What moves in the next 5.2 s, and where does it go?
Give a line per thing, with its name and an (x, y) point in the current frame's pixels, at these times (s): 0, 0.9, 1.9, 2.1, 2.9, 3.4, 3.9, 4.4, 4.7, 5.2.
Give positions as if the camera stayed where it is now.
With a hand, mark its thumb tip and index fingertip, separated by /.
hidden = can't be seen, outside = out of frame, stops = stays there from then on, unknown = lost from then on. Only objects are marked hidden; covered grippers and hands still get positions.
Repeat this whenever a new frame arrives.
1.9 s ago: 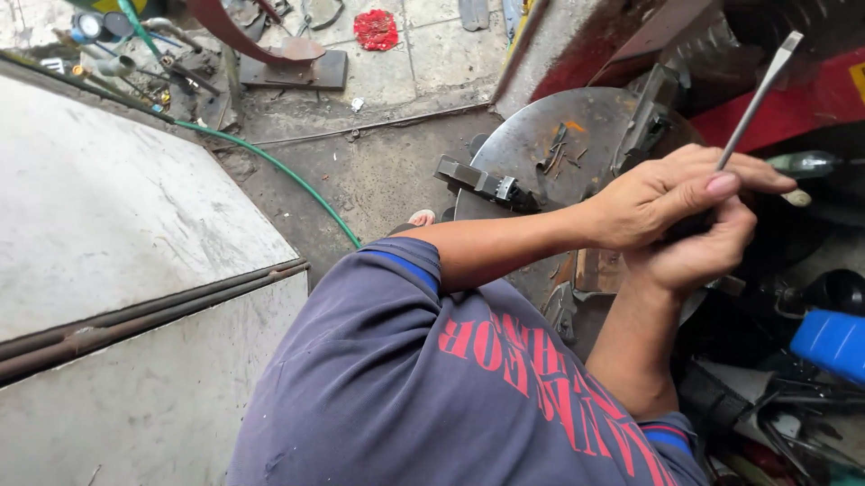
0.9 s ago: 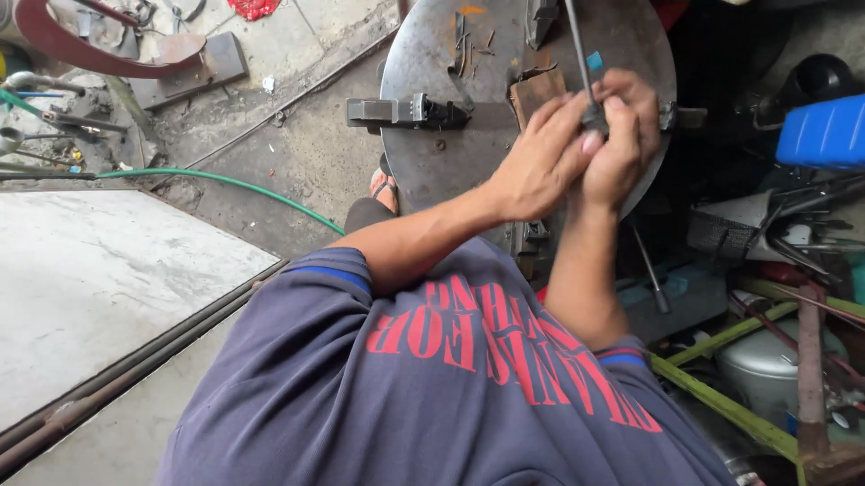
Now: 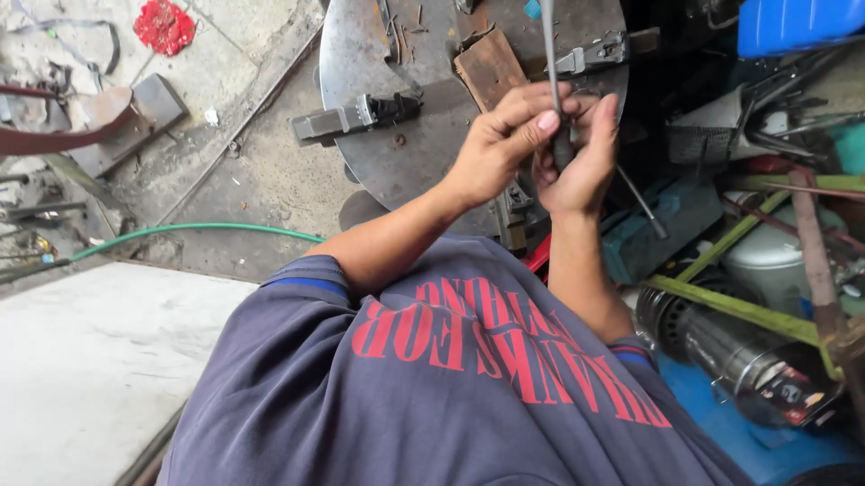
flathead screwdriver with black handle: (556, 97) (612, 94) (530, 110) (492, 137) (497, 179) (485, 160) (506, 153) (509, 164) (500, 152) (511, 157)
wooden block with rubber strip: (495, 76) (495, 76) (523, 78) (487, 105) (457, 114) (456, 104) (460, 109) (471, 121) (471, 112) (477, 115)
left hand: (551, 117)/(569, 102) (462, 103)/(449, 96) (501, 59)/(503, 12) (481, 117)/(472, 67) (451, 145)/(446, 92) (459, 132)/(453, 76) (466, 133)/(455, 76) (469, 148)/(460, 91) (472, 145)/(461, 86) (473, 145)/(467, 89)
right hand: (614, 108)/(556, 124) (604, 111)/(593, 107) (496, 129)/(521, 106) (465, 146)/(483, 122) (499, 191)/(502, 169) (480, 161)/(482, 165) (504, 153)/(517, 181) (507, 165)/(517, 186) (501, 153)/(504, 175) (508, 160)/(518, 185)

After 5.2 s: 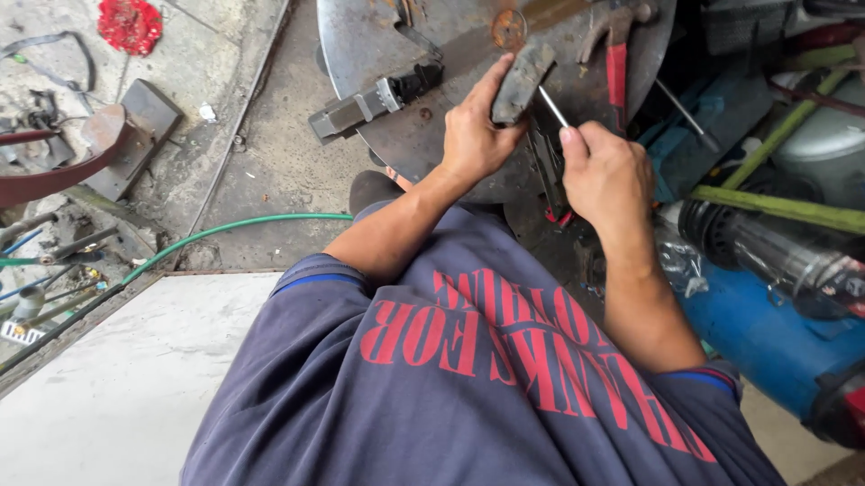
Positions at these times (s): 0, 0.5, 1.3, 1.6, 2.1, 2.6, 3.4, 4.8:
flathead screwdriver with black handle: (569, 131) (573, 133) (577, 121) (567, 128) (574, 125) (542, 113) (585, 120) (544, 102)
left hand: (521, 122)/(508, 59) (529, 125)/(516, 55) (528, 106)/(508, 41) (529, 112)/(513, 46) (518, 120)/(507, 54) (510, 114)/(499, 52) (511, 118)/(518, 74) (505, 103)/(509, 65)
right hand: (567, 136)/(580, 160) (576, 135)/(571, 154) (577, 126)/(566, 137) (565, 126)/(560, 157) (570, 123)/(570, 154) (543, 119)/(540, 147) (592, 123)/(604, 155) (546, 102)/(549, 126)

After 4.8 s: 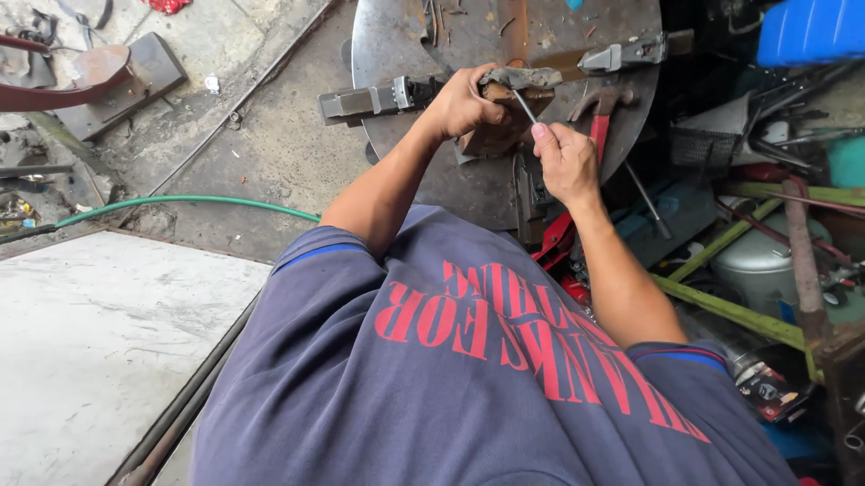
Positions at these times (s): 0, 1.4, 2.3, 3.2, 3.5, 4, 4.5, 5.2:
flathead screwdriver with black handle: (537, 126) (559, 180) (584, 165) (580, 163) (586, 164) (686, 112) (535, 104) (502, 162)
wooden block with rubber strip: (507, 108) (524, 141) (519, 140) (522, 148) (537, 151) (505, 112) (494, 85) (515, 97)
left hand: (502, 119)/(513, 87) (524, 169)/(522, 109) (520, 164)/(525, 117) (518, 173)/(528, 127) (524, 175)/(536, 130) (510, 115)/(505, 78) (510, 111)/(501, 69) (523, 89)/(504, 72)
right hand: (539, 124)/(537, 150) (556, 183)/(546, 198) (584, 170)/(588, 189) (571, 161)/(596, 171) (568, 165)/(586, 176) (682, 118)/(672, 127) (547, 120)/(535, 142) (488, 182)/(493, 164)

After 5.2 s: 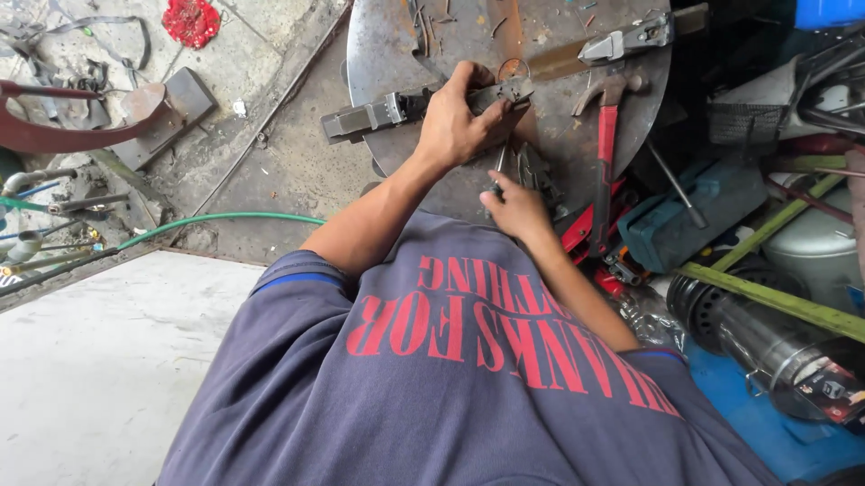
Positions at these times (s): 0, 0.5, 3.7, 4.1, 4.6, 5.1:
flathead screwdriver with black handle: (500, 169) (500, 189) stops
wooden block with rubber strip: (497, 108) (498, 114) (469, 73) (457, 73) (464, 95) (485, 116)
claw hammer with red and black handle: (605, 155) (601, 157) outside (499, 28) (583, 157) (549, 180)
left hand: (503, 100)/(485, 84) (506, 114)/(485, 93) (482, 46)/(459, 63) (439, 17)/(434, 55) (414, 49)/(434, 58) (453, 68)/(468, 69)
right hand: (489, 189)/(494, 169) (581, 207)/(606, 191) outside (591, 69)/(620, 56) (703, 178)/(720, 164) (587, 175)/(598, 162)

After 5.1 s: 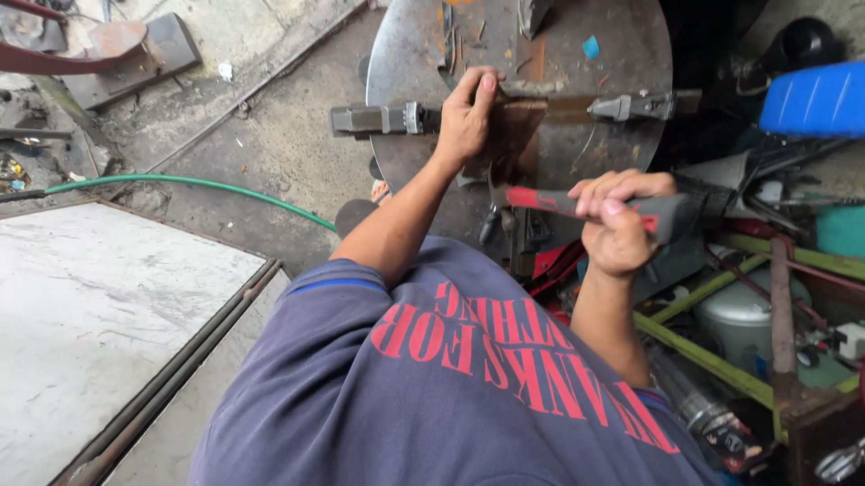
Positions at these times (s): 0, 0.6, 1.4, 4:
wooden block with rubber strip: (508, 132) (521, 139) (532, 164) (510, 129)
claw hammer with red and black handle: (574, 205) (586, 232) (602, 239) (611, 204)
left hand: (490, 79)/(501, 83) (512, 99)/(486, 126) (533, 198)/(537, 143) (513, 102)/(485, 126)
right hand: (607, 207)/(619, 197) (628, 265)/(642, 257) (644, 257)/(653, 252) (648, 254)/(672, 231)

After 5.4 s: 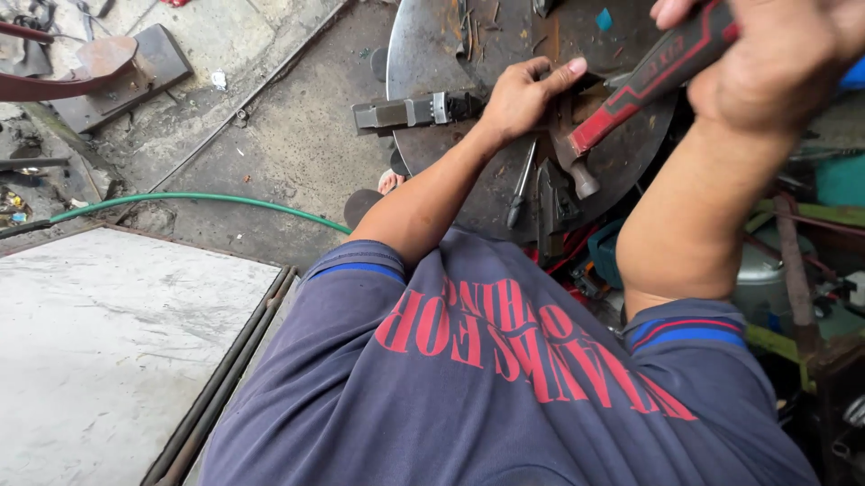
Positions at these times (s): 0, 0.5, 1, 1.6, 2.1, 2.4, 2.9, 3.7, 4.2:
wooden block with rubber strip: (570, 103) (551, 72) (531, 77) (531, 71) (513, 42) (530, 56) (563, 74) (600, 122) (563, 129)
claw hammer with red and black handle: hidden hidden outside (647, 2) (586, 95) (672, 107) (649, 153) (734, 200) (771, 181)
left hand: (582, 64)/(539, 92) (582, 2)/(591, 36) outside/(557, 42) outside outside outside (583, 67)/(580, 10) (559, 146)/(578, 93) (560, 152)/(547, 132)

